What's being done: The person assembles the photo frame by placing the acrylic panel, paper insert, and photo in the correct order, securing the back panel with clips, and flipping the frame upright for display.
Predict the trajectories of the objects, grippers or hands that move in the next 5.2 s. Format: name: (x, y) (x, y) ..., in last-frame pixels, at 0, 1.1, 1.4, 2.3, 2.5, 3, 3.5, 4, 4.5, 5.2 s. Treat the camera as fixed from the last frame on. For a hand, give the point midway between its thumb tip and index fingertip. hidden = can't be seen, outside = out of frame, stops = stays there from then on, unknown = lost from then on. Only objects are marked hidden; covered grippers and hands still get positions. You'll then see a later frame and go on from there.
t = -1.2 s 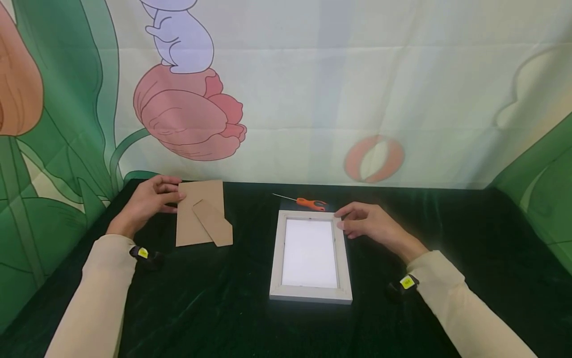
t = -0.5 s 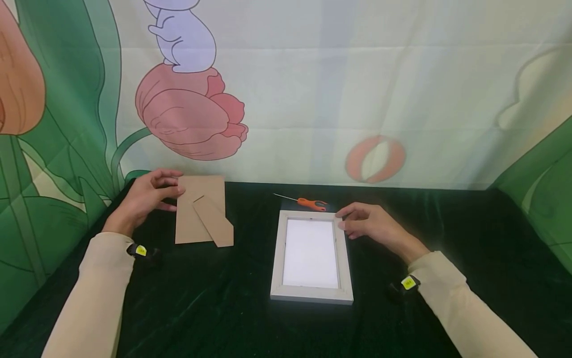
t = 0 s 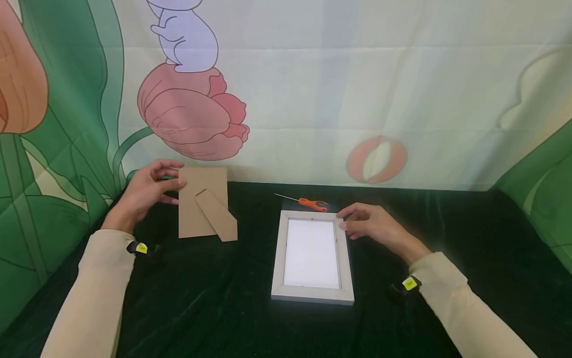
brown cardboard back panel with stand: (204, 202) (222, 189) (234, 189) (269, 202) (275, 204) (293, 219) (302, 230) (304, 232) (309, 239) (312, 244)
left hand: (192, 173) (206, 162) (216, 161) (249, 171) (255, 173) (273, 186) (283, 195) (284, 197) (288, 203) (292, 207)

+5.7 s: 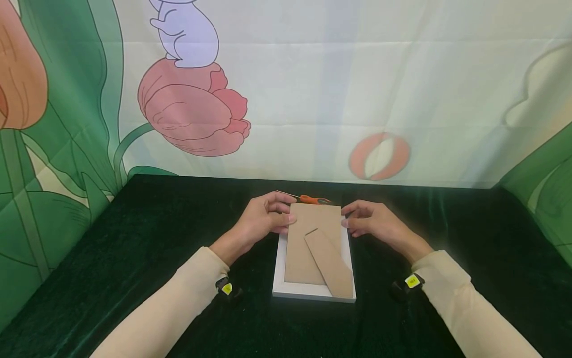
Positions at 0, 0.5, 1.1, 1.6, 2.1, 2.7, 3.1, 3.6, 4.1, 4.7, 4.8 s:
left hand: (294, 207) (294, 210) (295, 213) (295, 215) (295, 215) (295, 215) (295, 216) (295, 219) (295, 222) (292, 219) (291, 218)

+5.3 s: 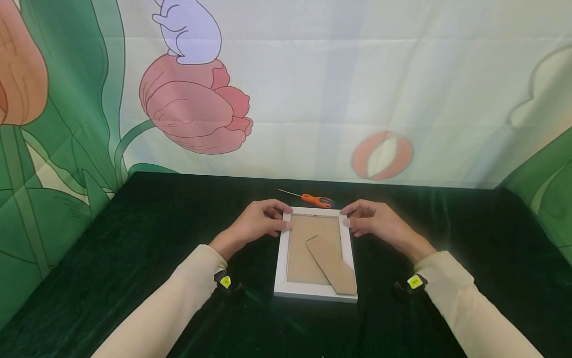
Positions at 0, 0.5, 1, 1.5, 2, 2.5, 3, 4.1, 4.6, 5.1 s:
orange-handled screwdriver: (307, 198) (307, 198) (307, 198) (307, 198) (307, 198) (306, 197) (308, 197) (338, 196) (348, 205) (362, 211)
right hand: (339, 215) (338, 215) (338, 215) (334, 193) (319, 192) (311, 197) (310, 197) (338, 197) (345, 207) (358, 212)

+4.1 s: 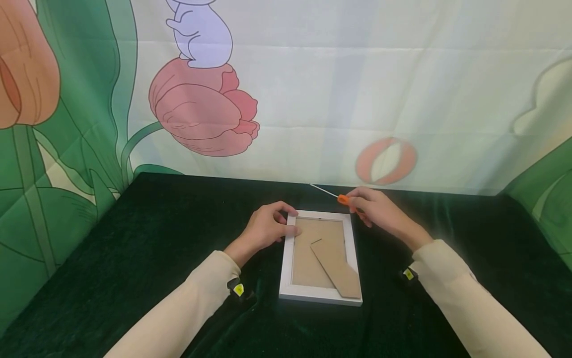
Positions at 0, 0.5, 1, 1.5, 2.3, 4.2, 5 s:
orange-handled screwdriver: (343, 200) (353, 209) (367, 216) (379, 232) (385, 241) stops
right hand: (343, 201) (350, 211) (363, 216) (374, 230) (378, 238) stops

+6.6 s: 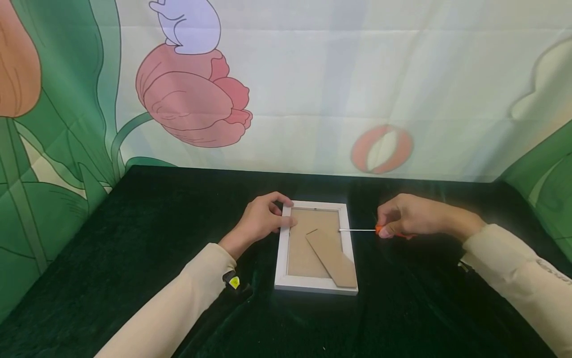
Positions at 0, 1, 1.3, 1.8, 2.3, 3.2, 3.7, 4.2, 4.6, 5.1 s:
orange-handled screwdriver: (380, 230) (378, 224) (377, 223) (375, 222) (374, 221) (374, 224) (365, 217) (347, 210) (348, 212) (352, 216)
right hand: (372, 230) (371, 225) (371, 224) (368, 224) (368, 224) (365, 226) (357, 220) (340, 212) (341, 211) (344, 216)

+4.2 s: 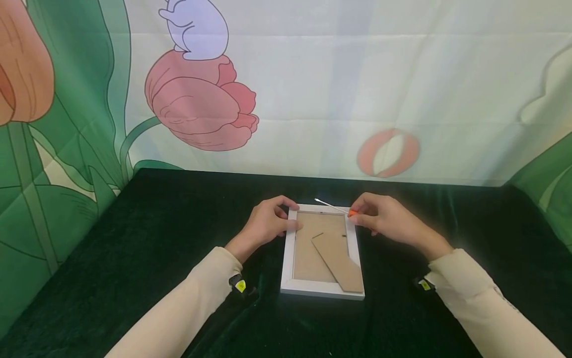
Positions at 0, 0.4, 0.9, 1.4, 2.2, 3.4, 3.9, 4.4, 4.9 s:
orange-handled screwdriver: (353, 214) (354, 215) (358, 220) stops

